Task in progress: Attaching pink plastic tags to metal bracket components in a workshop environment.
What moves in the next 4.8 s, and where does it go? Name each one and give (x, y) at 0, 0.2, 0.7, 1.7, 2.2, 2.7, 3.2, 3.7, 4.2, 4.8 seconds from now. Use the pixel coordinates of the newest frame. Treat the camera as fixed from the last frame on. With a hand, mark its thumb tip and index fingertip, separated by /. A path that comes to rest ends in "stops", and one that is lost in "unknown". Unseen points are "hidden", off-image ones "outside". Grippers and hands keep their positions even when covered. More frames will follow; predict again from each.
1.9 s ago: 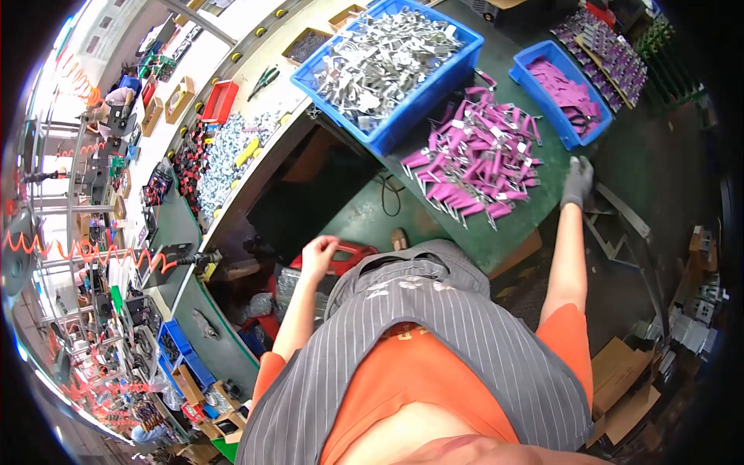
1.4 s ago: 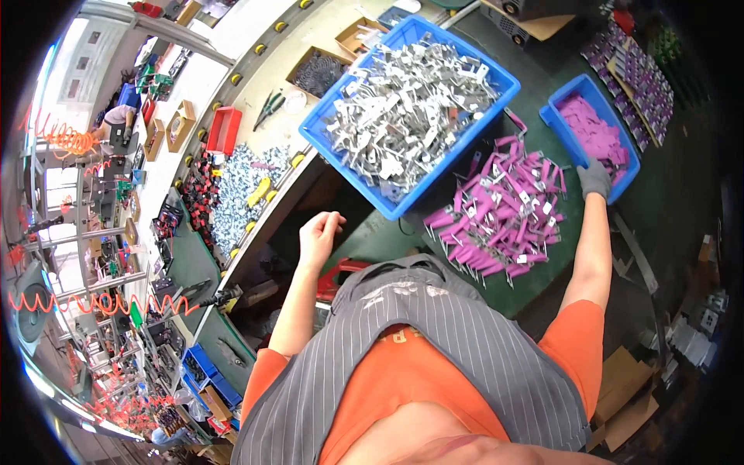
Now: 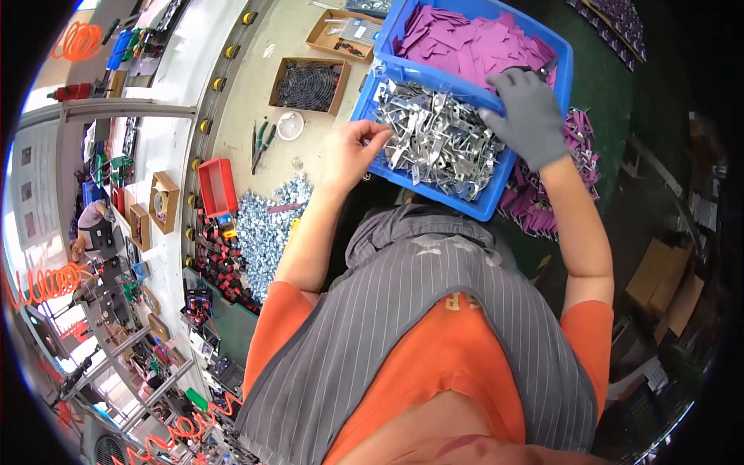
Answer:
pink plastic sleeve: hidden hidden hidden (452, 35) (465, 115) (457, 160) (485, 200) (500, 229) (583, 232) (566, 223)
bent metal bracket: hidden hidden hidden hidden (466, 151) (506, 186) (507, 229) (505, 234) (579, 235) (563, 229)
left hand: (389, 135)/(383, 133) (400, 115)/(388, 123) (439, 41)/(440, 37) (457, 38)/(464, 34) (463, 114)/(474, 109) (453, 164)/(452, 159) (483, 202)/(483, 189) (491, 238)/(513, 229) (526, 197)/(552, 172) (529, 204)/(542, 193)
right hand: (492, 105)/(499, 93) (466, 143)/(470, 128) (472, 168)/(465, 155) (472, 171)/(461, 157) (475, 166)/(466, 153) (535, 218)/(528, 204) (539, 265)/(527, 250) (512, 240)/(511, 229) (578, 247)/(581, 242) (573, 244)/(576, 233)

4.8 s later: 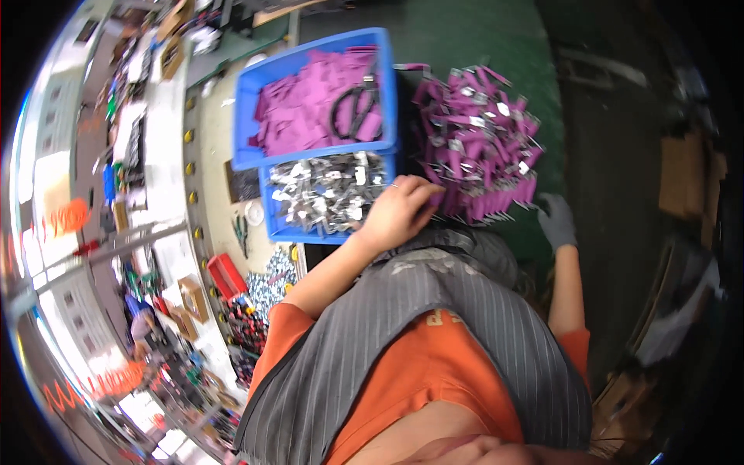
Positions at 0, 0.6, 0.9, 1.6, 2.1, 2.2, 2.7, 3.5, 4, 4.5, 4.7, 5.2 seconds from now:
pink plastic sleeve: hidden (350, 75) (342, 98) (320, 188) (333, 220) (325, 220) (328, 216) (360, 243) (409, 192) (535, 190) hidden hidden
bent metal bracket: hidden hidden hidden hidden hidden (370, 172) (372, 190) (372, 243) (414, 202) (535, 200) hidden hidden
left hand: (435, 208)/(442, 191) (341, 187)/(334, 188) (290, 120)/(289, 109) (310, 195)/(312, 191) (330, 230)/(328, 229) (327, 228)/(321, 222) (330, 227)/(329, 216) (361, 254)/(361, 242) (375, 239)/(376, 214) (380, 230)/(382, 213) (378, 225)/(378, 219) (382, 106)/(363, 100)
right hand: (546, 208)/(545, 194) (350, 83)/(350, 72) (347, 86)/(348, 79) (347, 141)/(343, 127) (356, 171)/(362, 155) (361, 176)/(365, 163) (367, 196)/(367, 176) (387, 250)/(373, 235) (437, 214)/(432, 201) (552, 207)/(554, 201) (532, 155)/(538, 150) (428, 131)/(425, 119)

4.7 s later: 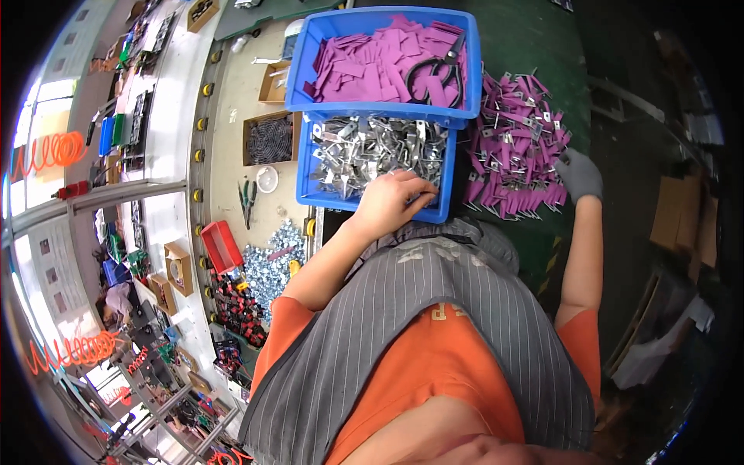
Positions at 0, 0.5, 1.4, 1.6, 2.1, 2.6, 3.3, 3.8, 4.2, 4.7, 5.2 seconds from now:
pink plastic sleeve: hidden (438, 81) (359, 186) (361, 193) (383, 203) (392, 210) (405, 206) (411, 204) (417, 203) (430, 217) (442, 230)
bent metal bracket: hidden hidden (422, 135) (435, 160) (414, 209) (421, 213) (429, 212) (439, 206) (450, 204) (450, 207) (453, 220)
left hand: (430, 198)/(430, 192) (449, 83)/(428, 75) (352, 172)/(384, 165) (355, 179)/(388, 171) (391, 212)/(404, 183) (403, 221)/(411, 194) (414, 219)/(421, 190) (422, 218)/(428, 191) (429, 217)/(433, 189) unknown
right hand: (563, 161)/(567, 158) (498, 113)/(496, 103) (435, 156)/(430, 142) (443, 169)/(443, 158) (477, 221)/(456, 221) (482, 226)/(463, 225) (489, 218)/(467, 216) (499, 217)/(477, 215) (509, 217)/(487, 214) (509, 220)/(487, 218) (466, 222)/(453, 213)

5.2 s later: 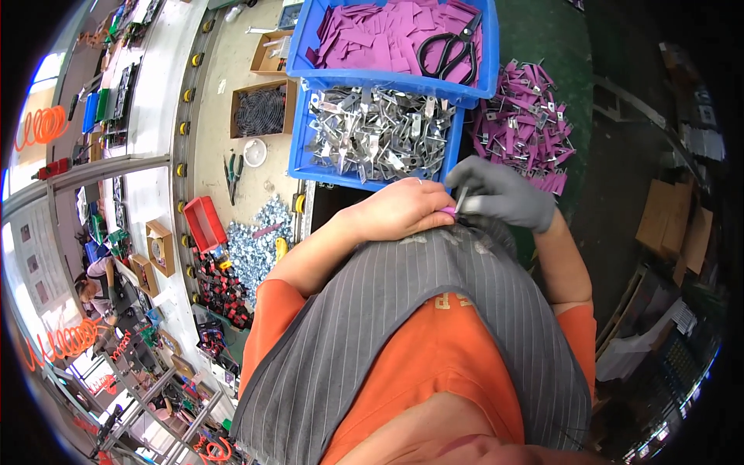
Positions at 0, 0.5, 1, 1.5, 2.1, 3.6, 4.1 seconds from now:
pink plastic sleeve: (448, 212) (573, 95) (561, 84) stops
bent metal bracket: (460, 202) (571, 103) (559, 90) stops
pink plastic sleeve: hidden hidden hidden hidden hidden (383, 40) (393, 162)
bent metal bracket: hidden hidden hidden hidden hidden (416, 145) (437, 117)
left hand: (451, 225)/(450, 212) (418, 186)/(419, 165) (424, 188)/(423, 184) (408, 183)/(407, 178) (372, 43)/(371, 35) (374, 31)/(381, 20) (390, 155)/(394, 149)
right hand: (473, 204)/(458, 194) (578, 114)/(579, 110) (483, 148)/(475, 135) (399, 127)/(380, 109) (428, 146)/(428, 129) (424, 159)/(424, 154) (440, 126)/(427, 122)

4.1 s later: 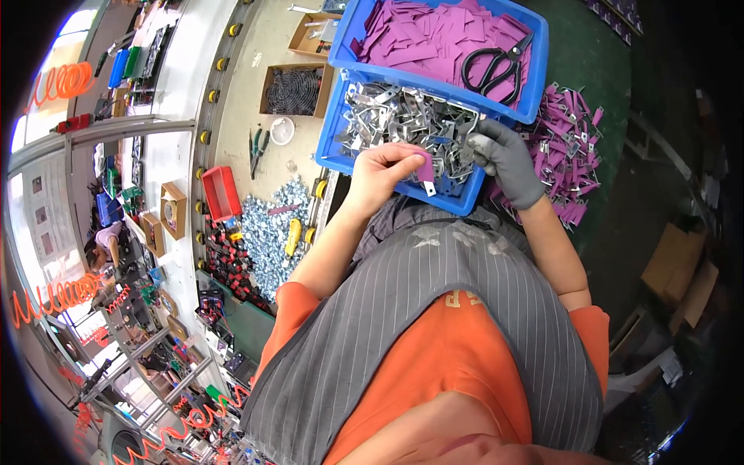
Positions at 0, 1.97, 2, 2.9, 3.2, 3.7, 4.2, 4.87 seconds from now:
pink plastic sleeve: (424, 166) (457, 176) (460, 176) hidden hidden hidden hidden hidden
bent metal bracket: (474, 130) (467, 197) (469, 197) hidden hidden hidden hidden hidden
left hand: (423, 159)/(427, 153) (455, 169)/(472, 164) (458, 171)/(474, 166) (400, 141)/(405, 135) (413, 130)/(415, 129) (412, 3)/(402, 5) (445, 23)/(444, 28) (442, 59)/(430, 54)
right hand: (476, 139)/(464, 133) (483, 203)/(482, 189) (486, 203)/(485, 188) (495, 165)/(499, 151) (463, 161)/(466, 150) (469, 161)/(470, 148) (469, 169)/(458, 157) (474, 178)/(464, 164)

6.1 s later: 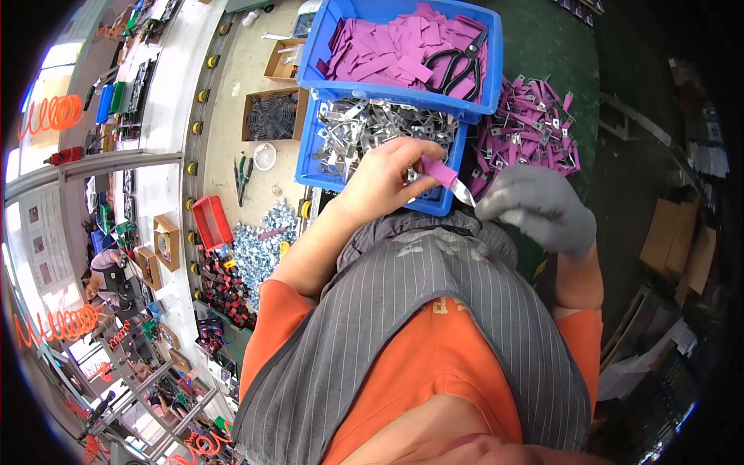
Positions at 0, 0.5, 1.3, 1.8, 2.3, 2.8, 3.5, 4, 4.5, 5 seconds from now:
pink plastic sleeve: (437, 171) (498, 137) hidden hidden hidden hidden hidden hidden hidden hidden
bent metal bracket: (462, 192) (505, 148) hidden hidden hidden hidden hidden hidden hidden hidden
pink plastic sleeve: hidden hidden (418, 69) (400, 70) (400, 147) (416, 153) (425, 187) (450, 195) (555, 199) hidden
bent metal bracket: hidden hidden hidden (414, 125) (447, 112) (438, 155) (442, 191) (460, 197) (556, 207) hidden
left hand: (434, 179)/(439, 158) (436, 175)/(442, 143) (420, 65)/(426, 56) (400, 71)/(399, 72) (400, 154)/(393, 153) (411, 159)/(404, 156) (430, 194)/(431, 177) (445, 207)/(458, 187) (409, 168)/(410, 147) (381, 150)/(380, 141)
right hand: (516, 214)/(490, 213) (522, 161)/(519, 152) (435, 154)/(430, 137) (416, 139)/(417, 120) (460, 153)/(449, 120) (475, 187)/(465, 178) (476, 205)/(463, 194) (476, 201)/(474, 186) (570, 189)/(573, 180) (431, 167)/(432, 152)

